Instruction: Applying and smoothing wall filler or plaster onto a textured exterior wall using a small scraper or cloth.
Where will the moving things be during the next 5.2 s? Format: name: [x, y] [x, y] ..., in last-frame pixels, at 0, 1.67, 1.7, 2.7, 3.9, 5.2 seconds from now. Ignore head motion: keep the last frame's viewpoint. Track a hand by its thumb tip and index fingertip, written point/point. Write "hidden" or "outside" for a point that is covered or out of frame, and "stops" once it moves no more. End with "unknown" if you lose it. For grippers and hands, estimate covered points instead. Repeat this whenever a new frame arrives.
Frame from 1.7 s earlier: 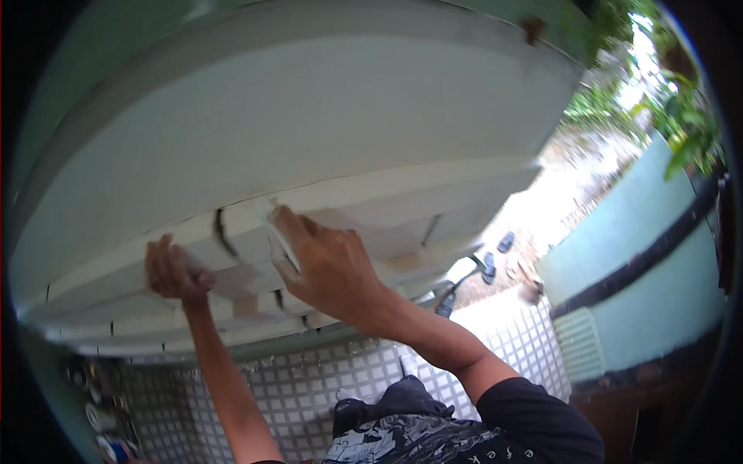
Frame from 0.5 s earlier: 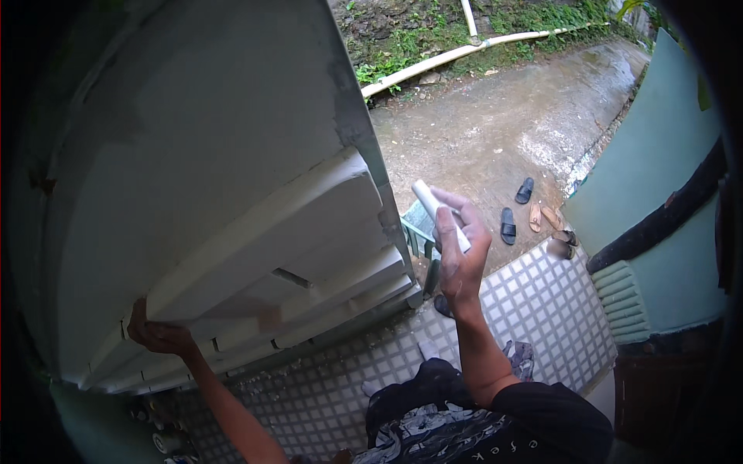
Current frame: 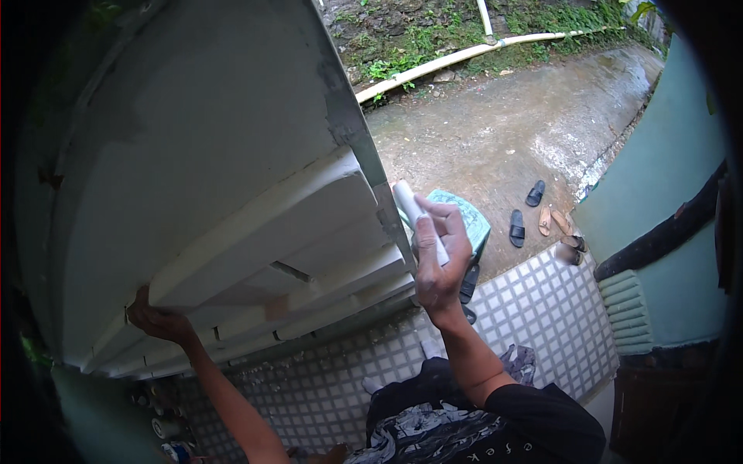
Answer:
white rolled sandpaper: [419, 222] [256, 295] [251, 295] [200, 323] [488, 218] [155, 348]
left hand: [146, 308]/[144, 285] [151, 322]/[126, 317] [146, 320]/[122, 311] [136, 326]/[128, 305] [125, 335]/[119, 313] [133, 328]/[124, 309]
right hand: [416, 222]/[411, 206] [253, 301]/[256, 304] [249, 296]/[252, 301] [196, 313]/[198, 318] [490, 230]/[496, 207] [150, 351]/[148, 334]

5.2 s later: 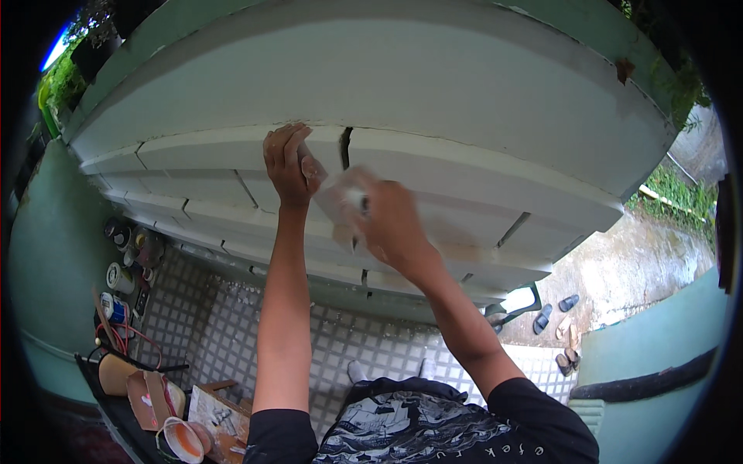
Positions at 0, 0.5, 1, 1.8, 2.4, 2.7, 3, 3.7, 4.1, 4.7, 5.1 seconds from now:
white rolled sandpaper: [354, 197] [547, 199] [611, 295] [590, 241] [599, 222] [597, 211] [615, 246] [543, 205] [565, 208] [589, 255] [556, 240]
left hand: [307, 156]/[306, 130] [300, 158]/[304, 132] [307, 160]/[307, 135] [536, 220]/[539, 186] [544, 221]/[547, 185] [556, 224]/[548, 187] [467, 183]/[466, 165] [405, 170]/[418, 147] [401, 174]/[406, 147] [403, 172]/[401, 145] [407, 165]/[408, 145]
right hand: [349, 195]/[354, 178] [542, 195]/[548, 179] [612, 292]/[610, 288] [584, 253]/[589, 232] [591, 222]/[596, 202] [588, 218]/[592, 201] [615, 251]/[614, 237] [541, 210]/[547, 190] [564, 214]/[570, 195] [595, 258]/[596, 246] [563, 240]/[554, 227]

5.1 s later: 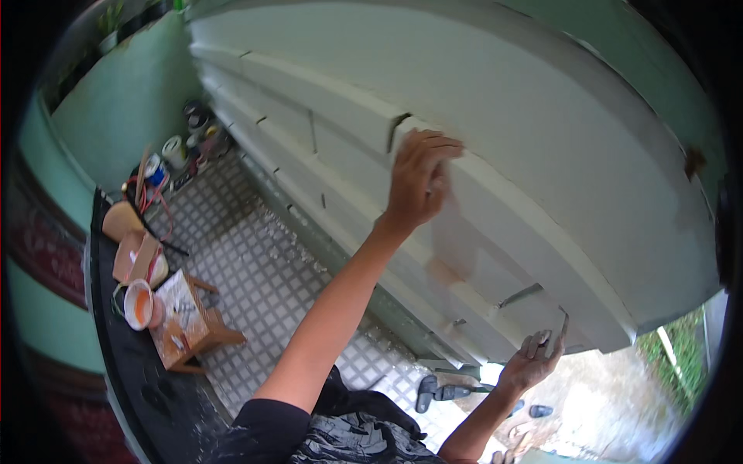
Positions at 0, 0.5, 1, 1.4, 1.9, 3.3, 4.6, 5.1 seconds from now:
white rolled sandpaper: [556, 333] [521, 310] [411, 234] [433, 166] [417, 145] [230, 67] [355, 134] [415, 192]
left hand: [445, 171]/[456, 154] [415, 231]/[424, 201] [250, 295]/[236, 268] [230, 257]/[212, 237] [195, 211]/[185, 198] [245, 65]/[253, 58] [235, 64]/[245, 58] [233, 63]/[243, 58]
right hand: [562, 336]/[562, 320] [534, 319]/[532, 306] [410, 238]/[428, 231] [426, 169]/[445, 159] [412, 149]/[425, 145] [231, 69]/[231, 62] [363, 127]/[374, 126] [412, 187]/[426, 189]

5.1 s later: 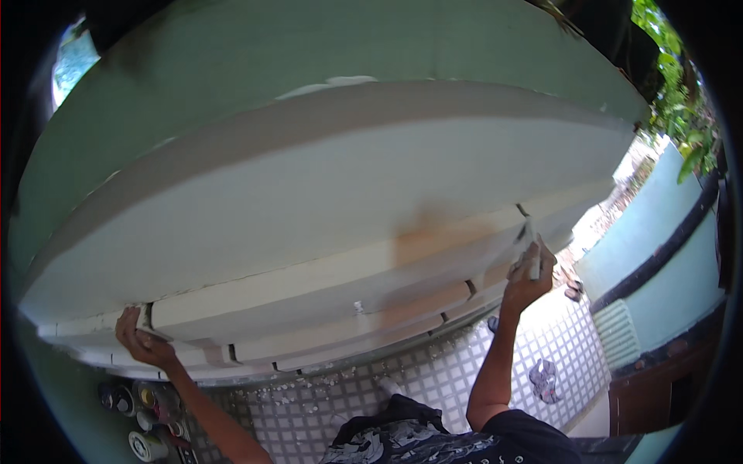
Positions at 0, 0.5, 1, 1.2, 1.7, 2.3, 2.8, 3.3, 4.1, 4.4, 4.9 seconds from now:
white rolled sandpaper: [534, 247] [416, 301] [219, 340] [227, 334] [433, 293] [494, 280] [453, 286] [303, 334] [538, 283] [544, 267] [530, 234]
left hand: [136, 334]/[132, 311] [143, 324]/[142, 304] [155, 320]/[149, 302] [151, 319]/[147, 300] [143, 328]/[140, 303] [136, 330]/[131, 305] [142, 332]/[136, 306] [145, 326]/[143, 302] [138, 333]/[131, 306] stops
right hand: [532, 247]/[534, 239] [421, 311]/[428, 291] [228, 339]/[227, 341] [239, 331]/[236, 334] [453, 301]/[450, 297] [499, 266]/[499, 275] [464, 278]/[463, 287] [297, 332]/[307, 336] [538, 270]/[535, 275] [548, 272]/[549, 266] [529, 239]/[531, 224]

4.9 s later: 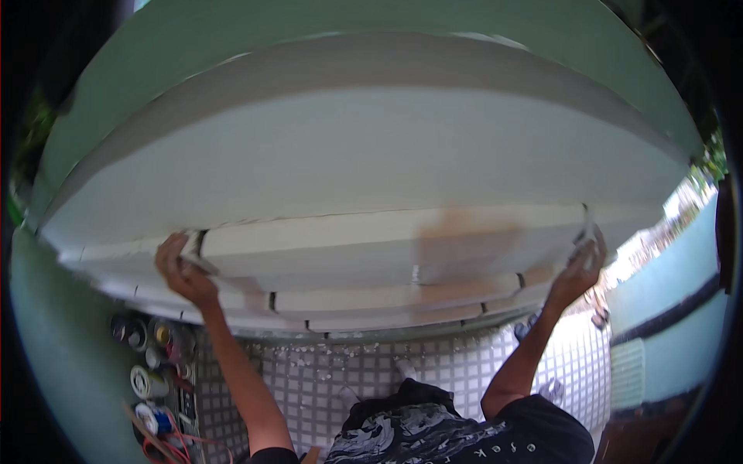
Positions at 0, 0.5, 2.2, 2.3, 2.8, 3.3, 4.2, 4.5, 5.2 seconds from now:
white rolled sandpaper: [589, 238] [488, 241] [537, 246] [586, 243] [591, 232] [564, 268] [436, 246] [291, 253] [268, 281]
left hand: [181, 262]/[180, 238] [192, 258]/[191, 236] [173, 277]/[183, 240] [172, 276]/[182, 239] [173, 270]/[179, 238] [173, 268]/[178, 239] [187, 257]/[189, 241] [196, 260]/[191, 238] [206, 254]/[204, 231]
right hand: [587, 242]/[590, 229] [485, 243]/[484, 228] [528, 252]/[539, 245] [581, 243]/[590, 240] [582, 231]/[586, 225] [561, 258]/[558, 249] [442, 246]/[440, 226] [284, 252]/[283, 231] [276, 284]/[267, 281]

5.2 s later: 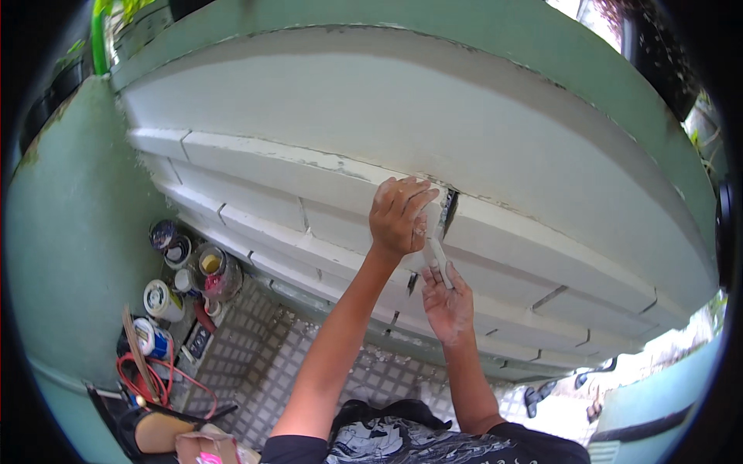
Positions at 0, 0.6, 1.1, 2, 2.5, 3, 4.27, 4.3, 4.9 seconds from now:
white rolled sandpaper: [441, 262] [465, 278] [543, 302] [632, 326] [531, 283] [433, 206] [302, 172] [291, 181] [276, 168]
left hand: [420, 212]/[432, 191] [421, 216]/[429, 192] [412, 217]/[415, 195] [478, 315]/[484, 280] [405, 406]/[404, 395] [320, 426]/[319, 415] [226, 297]/[228, 290] [225, 291]/[228, 285] [167, 167]/[166, 154]
right hand: [451, 267]/[437, 261] [472, 277]/[463, 281] [546, 298]/[541, 295] [633, 340]/[628, 333] [541, 293]/[534, 276] [426, 209]/[433, 183] [296, 176]/[305, 160] [290, 179]/[298, 165] [271, 167]/[285, 154]

